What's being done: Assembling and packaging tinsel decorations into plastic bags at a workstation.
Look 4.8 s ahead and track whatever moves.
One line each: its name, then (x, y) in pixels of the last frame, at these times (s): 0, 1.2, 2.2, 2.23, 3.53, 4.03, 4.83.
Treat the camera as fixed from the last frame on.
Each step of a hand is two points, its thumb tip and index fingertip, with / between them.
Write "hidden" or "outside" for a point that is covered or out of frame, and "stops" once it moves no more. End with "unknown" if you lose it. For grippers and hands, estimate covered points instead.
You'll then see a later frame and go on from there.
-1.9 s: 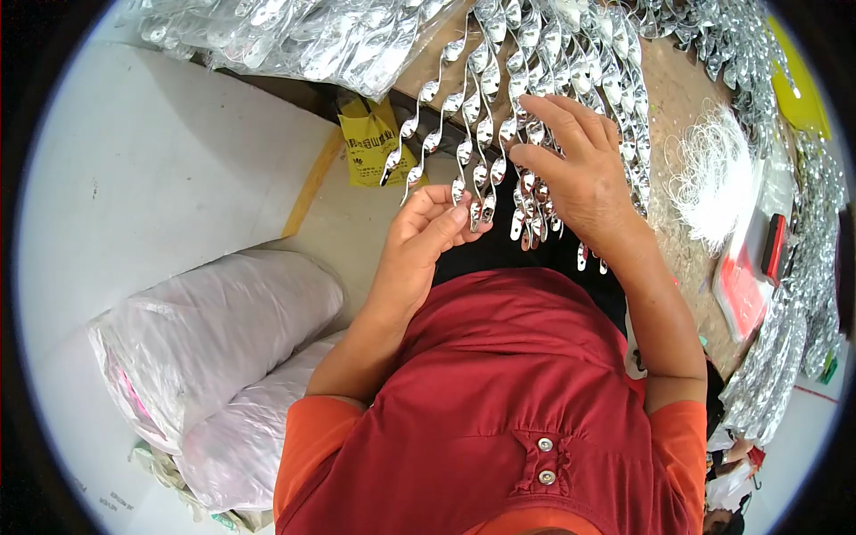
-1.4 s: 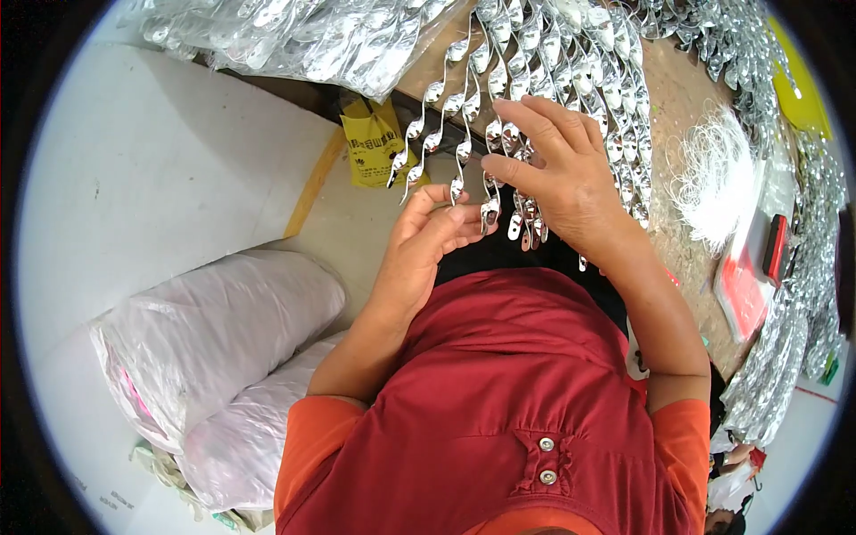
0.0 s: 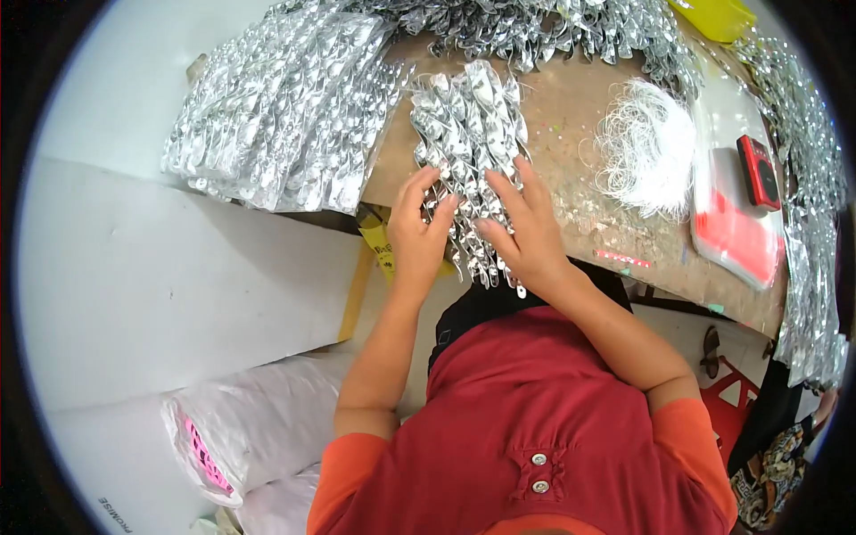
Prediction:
bunch of silver spiral strips: (473, 167) (492, 165) (477, 176) (477, 176) (485, 167) (537, 175) (533, 182)
left hand: (454, 200)/(437, 176) (465, 201)/(456, 164) (384, 217)/(378, 189) (385, 216)/(379, 189) (470, 183)/(448, 154) (532, 207)/(522, 170) (529, 208)/(516, 173)
right hand: (485, 223)/(495, 176) (554, 188)/(544, 137) (556, 199)/(545, 169) (551, 195)/(541, 166) (504, 201)/(513, 154) (556, 223)/(563, 177) (539, 216)/(545, 172)

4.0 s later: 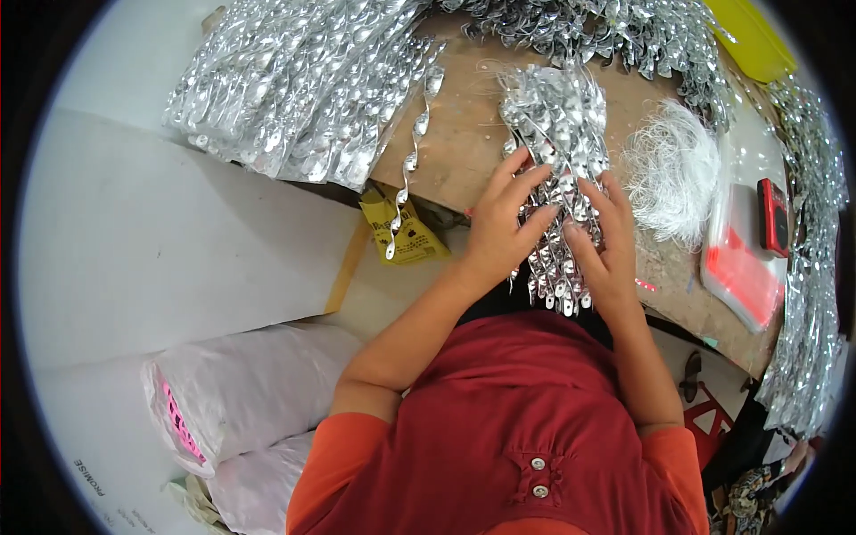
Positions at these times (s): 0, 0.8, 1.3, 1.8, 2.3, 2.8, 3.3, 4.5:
bunch of silver spiral strips: (559, 177) (553, 182) (561, 202) (567, 203) (557, 195) (553, 191) (554, 189) (571, 181)
left hand: (549, 208)/(544, 169) (545, 208)/(538, 170) (550, 210)/(535, 167) (554, 208)/(538, 163) (549, 219)/(535, 173) (536, 218)/(535, 173) (522, 205)/(515, 164) (555, 222)/(558, 175)
right hand: (571, 228)/(585, 183) (555, 219)/(568, 175) (624, 311)/(611, 296) (581, 331)/(581, 324) (570, 263)/(589, 214) (565, 271)/(587, 218) (731, 240)/(741, 227) (762, 229)/(758, 231)

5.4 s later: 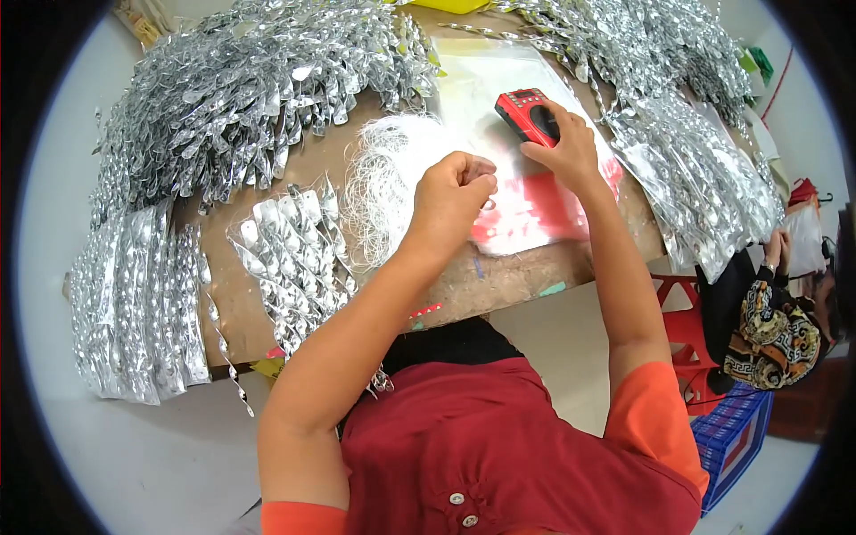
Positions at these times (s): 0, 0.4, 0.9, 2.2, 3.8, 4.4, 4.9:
clear plastic bag: (506, 154) (428, 278) (373, 323) (363, 330) outside outside outside
left hand: (493, 181)/(492, 174) (351, 294)/(361, 279) (293, 313)/(294, 294) (331, 360)/(335, 318) (298, 489)/(232, 452) outside unknown
right hand: (527, 147)/(551, 104) (531, 145)/(549, 106) (390, 338)/(359, 310) (373, 296)/(359, 282) unknown

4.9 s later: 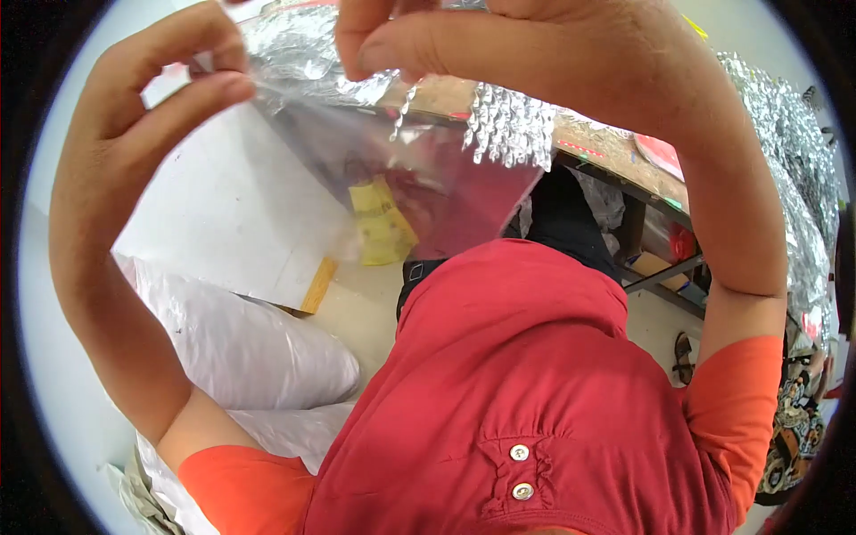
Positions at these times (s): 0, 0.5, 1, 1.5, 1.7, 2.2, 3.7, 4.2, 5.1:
clear plastic bag: (388, 154) (295, 161) (502, 319) (505, 282) (499, 263) (489, 239) (502, 170) (505, 145) (497, 146)

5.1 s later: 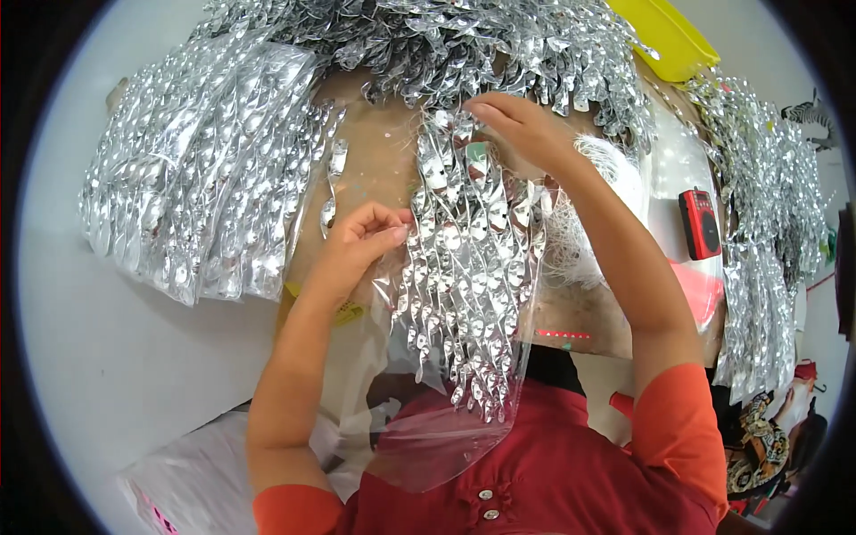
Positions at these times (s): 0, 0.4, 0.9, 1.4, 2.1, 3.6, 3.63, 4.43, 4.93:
bunch of silver spiral strips: (475, 261) (478, 261) (475, 273) (463, 293) (453, 294) (435, 308) (435, 308) (447, 299) (462, 257)
clear plastic bag: (452, 348) (453, 351) (453, 344) (452, 343) (445, 342) (429, 353) (429, 353) (442, 343) (460, 290)
left hand: (400, 231)/(397, 231) (403, 234)/(400, 232) (401, 242)/(396, 245) (394, 237)/(390, 238) (395, 229)/(393, 227) (378, 250)/(381, 253) (378, 252)/(382, 254) (381, 278)/(375, 270) (327, 292)/(322, 282)
right hand: (477, 109)/(469, 107) (457, 119)/(462, 127) (435, 115)/(436, 119) (405, 147)/(406, 151) (466, 124)/(454, 134) (522, 291)/(532, 295) (520, 287)/(530, 291) (537, 270)/(545, 277) (619, 297)/(616, 303)

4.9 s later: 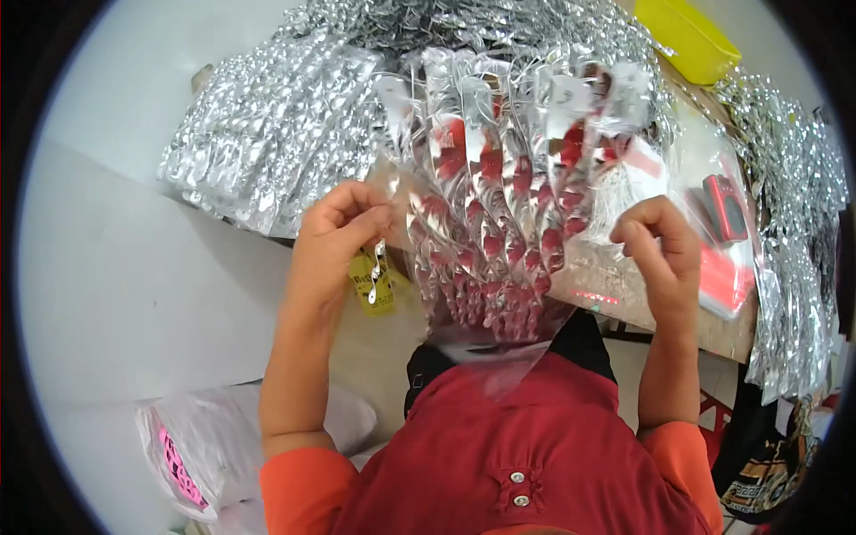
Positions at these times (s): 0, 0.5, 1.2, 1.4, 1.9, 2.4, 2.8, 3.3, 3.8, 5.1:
bunch of silver spiral strips: (498, 201) (526, 154) (520, 114) (524, 123) (533, 73) (492, 172) (508, 211) (518, 221) (517, 227) (476, 204)
clear plastic bag: (495, 227) (527, 139) (525, 80) (528, 82) (550, 74) (516, 206) (518, 242) (521, 246) (520, 251) (487, 238)
thin pink adhesive backing strip: hidden hidden hidden hidden hidden hidden hidden (521, 331) (618, 323) hidden
left hand: (389, 213)/(386, 207) (319, 109)/(321, 100) (370, 37)/(369, 35) (382, 45)/(383, 44) outside (607, 207)/(617, 202) (498, 317)/(498, 326) (513, 316)/(526, 333) (503, 318)/(512, 337) (461, 306)/(482, 285)
right hand: (626, 228)/(625, 236) (753, 97)/(737, 102) (692, 37)/(683, 48) (699, 57)/(691, 67) (722, 125)/(709, 134) (504, 320)/(490, 319) (568, 347)/(566, 342) (531, 335)/(532, 326) (639, 343)/(646, 343) (529, 277)/(513, 222)

